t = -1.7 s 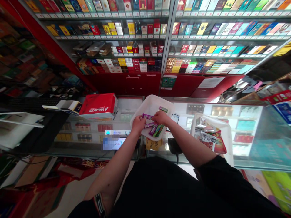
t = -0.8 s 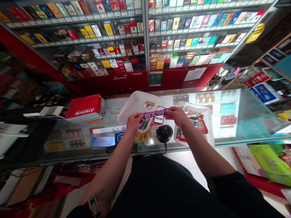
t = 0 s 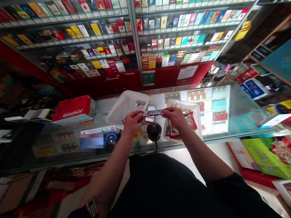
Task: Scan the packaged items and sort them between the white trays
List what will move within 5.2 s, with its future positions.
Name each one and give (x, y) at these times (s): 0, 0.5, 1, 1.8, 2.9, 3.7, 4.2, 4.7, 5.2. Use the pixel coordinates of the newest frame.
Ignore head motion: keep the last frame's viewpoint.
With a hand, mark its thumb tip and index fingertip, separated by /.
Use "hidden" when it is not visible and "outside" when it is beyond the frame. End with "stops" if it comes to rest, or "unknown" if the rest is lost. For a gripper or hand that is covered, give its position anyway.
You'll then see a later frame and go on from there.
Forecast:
purple candy stick pack: (153, 113) (154, 112) (148, 110) (149, 111) (145, 115) (176, 121) (178, 123) stops
left hand: (143, 113)/(141, 112) (151, 116)/(150, 110) (152, 111)/(152, 108) (141, 107)/(139, 108) (135, 114)/(136, 114) (169, 129)/(169, 131) (175, 134)/(176, 134) (169, 133)/(169, 133) (135, 123)/(135, 122)
right hand: (162, 110)/(164, 111) (162, 105)/(166, 109) (155, 104)/(158, 110) (159, 111)/(158, 112) (158, 113)/(156, 115) (183, 114)/(179, 115) (185, 116)/(181, 116) (183, 114)/(180, 114) (147, 113)/(145, 114)

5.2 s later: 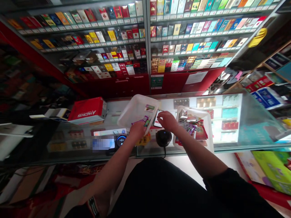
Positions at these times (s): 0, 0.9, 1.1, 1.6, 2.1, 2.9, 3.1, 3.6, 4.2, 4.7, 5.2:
purple candy stick pack: (145, 123) (142, 123) (143, 120) (145, 121) (154, 123) (164, 130) (165, 128) (167, 126) (163, 124) (158, 123) (153, 126)
left hand: (146, 127)/(146, 126) (143, 125)/(142, 125) (140, 123)/(140, 123) (142, 124)/(142, 124) (148, 123)/(145, 123) (154, 127)/(151, 131) (154, 126)/(152, 130) (157, 124)/(155, 126) (155, 124)/(152, 122) (148, 124)/(148, 123) (143, 126)/(144, 125)
right hand: (159, 118)/(157, 120) (143, 122)/(144, 121) (145, 115)/(147, 113) (151, 115)/(151, 119) (163, 119)/(163, 119) (175, 124)/(174, 126) (176, 123)/(175, 127) (178, 122)/(177, 126) (172, 122)/(172, 122) (168, 121)/(166, 121) (165, 123)/(163, 124)

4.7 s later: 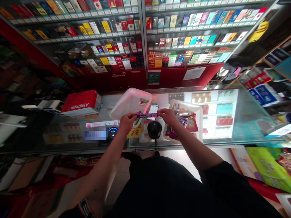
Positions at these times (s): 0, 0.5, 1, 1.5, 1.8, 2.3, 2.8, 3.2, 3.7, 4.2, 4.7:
purple candy stick pack: (147, 115) (143, 118) (145, 116) (161, 115) (175, 120) (190, 129) stops
left hand: (137, 116)/(138, 116) (134, 118)/(135, 117) (135, 117)/(137, 116) (150, 117)/(151, 116) (164, 122)/(166, 122) (177, 134)/(180, 135) (176, 134)/(177, 135) (155, 121)/(156, 122) (128, 114)/(129, 114) (126, 116)/(126, 116) (130, 116)/(130, 115)
right hand: (159, 114)/(157, 114) (157, 116)/(154, 117) (159, 114)/(156, 115) (174, 113)/(171, 113) (185, 116)/(183, 116) (198, 125)/(195, 125) (196, 121)/(193, 120) (172, 110)/(169, 110) (145, 106)/(143, 107) (136, 110)/(137, 110) (135, 114)/(136, 113)

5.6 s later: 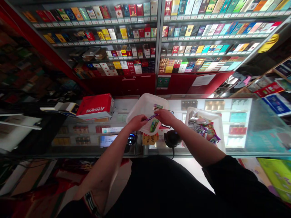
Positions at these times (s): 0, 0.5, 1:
purple candy stick pack: (151, 117) (163, 119) (174, 122)
left hand: (147, 121)/(147, 121) (159, 121)/(156, 119) (167, 122)/(163, 120)
right hand: (156, 116)/(155, 116) (172, 116)/(170, 120) (186, 120)/(182, 122)

